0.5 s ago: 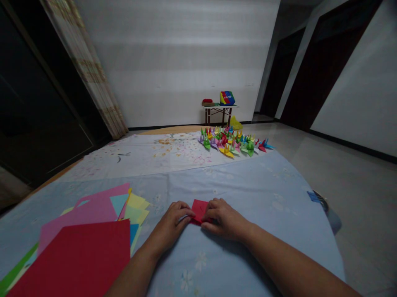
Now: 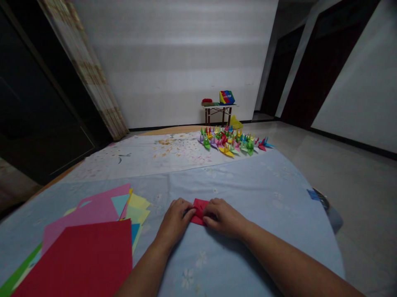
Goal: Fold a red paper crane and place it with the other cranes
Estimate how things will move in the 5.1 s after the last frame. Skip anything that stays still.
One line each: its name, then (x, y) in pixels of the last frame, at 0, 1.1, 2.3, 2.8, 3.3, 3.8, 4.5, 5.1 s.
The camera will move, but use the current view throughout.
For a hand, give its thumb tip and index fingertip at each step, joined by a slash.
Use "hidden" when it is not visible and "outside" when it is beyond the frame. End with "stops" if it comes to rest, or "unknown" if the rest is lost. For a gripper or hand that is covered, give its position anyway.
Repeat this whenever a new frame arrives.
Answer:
left hand: (195, 210)/(196, 213) (199, 225)/(203, 216) (202, 220)/(205, 211) (205, 222)/(206, 213) (207, 223)/(205, 214) (206, 224)/(206, 215) (208, 230)/(206, 214) (205, 226)/(207, 215)

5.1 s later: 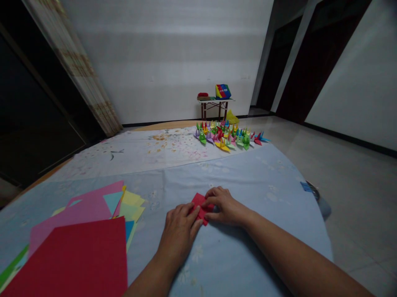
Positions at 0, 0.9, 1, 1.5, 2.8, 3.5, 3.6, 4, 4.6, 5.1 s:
left hand: (200, 221)/(203, 211) (202, 223)/(200, 209) (202, 223)/(200, 209) (203, 222)/(202, 211) (207, 242)/(202, 215) (211, 258)/(212, 229) (210, 250)/(212, 231) (199, 226)/(205, 221) (201, 229)/(204, 219) (201, 229)/(207, 222)

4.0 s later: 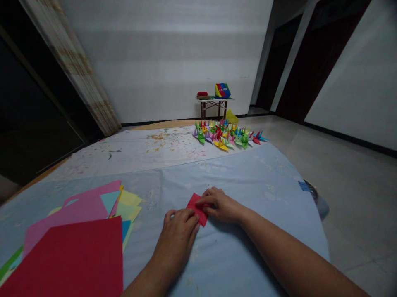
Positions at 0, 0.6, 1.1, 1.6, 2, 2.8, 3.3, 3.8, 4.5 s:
left hand: (196, 225)/(202, 220) (197, 228)/(201, 218) (197, 228)/(203, 222) (199, 228)/(206, 223) (198, 228)/(207, 218) (197, 231)/(206, 217) (196, 230)/(198, 215) (195, 230)/(200, 216) (193, 214)/(196, 206)
right hand: (203, 211)/(195, 206) (204, 208)/(197, 204) (203, 205)/(198, 202) (202, 202)/(200, 202) (202, 202)/(200, 202) (204, 205)/(200, 205) (203, 209)/(200, 206) (202, 211)/(200, 207) (202, 206)/(201, 200)

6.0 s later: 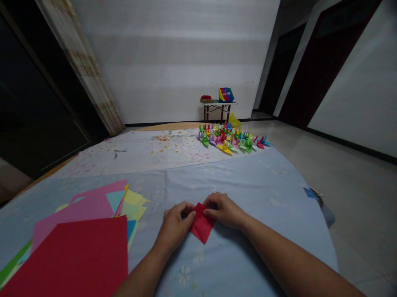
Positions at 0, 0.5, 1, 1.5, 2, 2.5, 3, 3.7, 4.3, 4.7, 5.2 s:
small folded red paper: (202, 223) (202, 223) (202, 224) (201, 224) (202, 225) (202, 226) (203, 228) (203, 226) (203, 225) (209, 215) (203, 220)
left hand: (197, 213)/(199, 212) (194, 214)/(197, 213) (193, 215)/(196, 214) (194, 213)/(197, 213) (193, 216)/(197, 216) (195, 221)/(198, 220) (192, 230)/(198, 219) (192, 235)/(203, 224) (196, 218)/(200, 217) (204, 212)/(204, 204) (200, 208)/(197, 198)
right hand: (206, 213)/(203, 211) (202, 212)/(204, 211) (204, 213)/(203, 211) (204, 211)/(202, 210) (205, 211)/(202, 213) (208, 215)/(202, 218) (208, 222)/(201, 219) (215, 217)/(210, 219) (209, 216)/(207, 213) (204, 210)/(202, 203) (202, 238)/(192, 215)

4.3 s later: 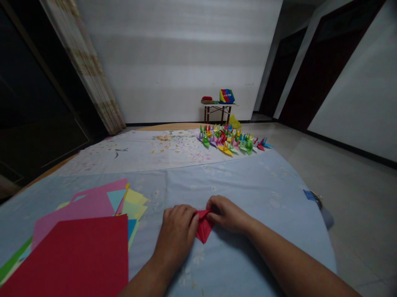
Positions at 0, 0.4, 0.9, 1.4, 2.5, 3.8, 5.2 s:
small folded red paper: (203, 225) (210, 215) (204, 220) (200, 217) (200, 223) stops
left hand: (197, 218)/(200, 217) (205, 211)/(205, 204) (201, 208)/(198, 198) (199, 209)/(195, 198) (197, 216)/(203, 214) (204, 238)/(206, 216) (206, 240)/(212, 238)
right hand: (210, 217)/(208, 213) (205, 210)/(203, 204) (203, 238)/(193, 215) (206, 210)/(201, 204) (212, 227)/(202, 225) (209, 217)/(210, 217) (205, 219)/(209, 216)

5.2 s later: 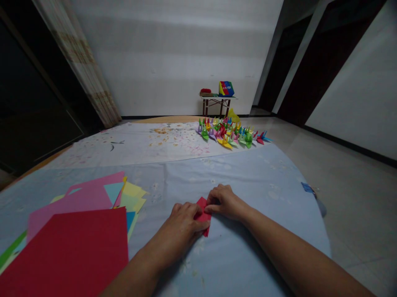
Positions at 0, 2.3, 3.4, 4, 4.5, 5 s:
small folded red paper: (203, 215) (202, 214) (200, 218) (202, 203) (200, 198) (201, 202)
left hand: (206, 231)/(212, 229) (204, 241)/(210, 244) (194, 221)/(201, 200) (193, 212)/(201, 201) (192, 210)/(198, 204) (196, 211)/(200, 212)
right hand: (205, 211)/(208, 208) (208, 209)/(210, 202) (206, 213)/(207, 204) (207, 193)/(204, 191) (203, 213)/(202, 209) (208, 215)/(206, 218)

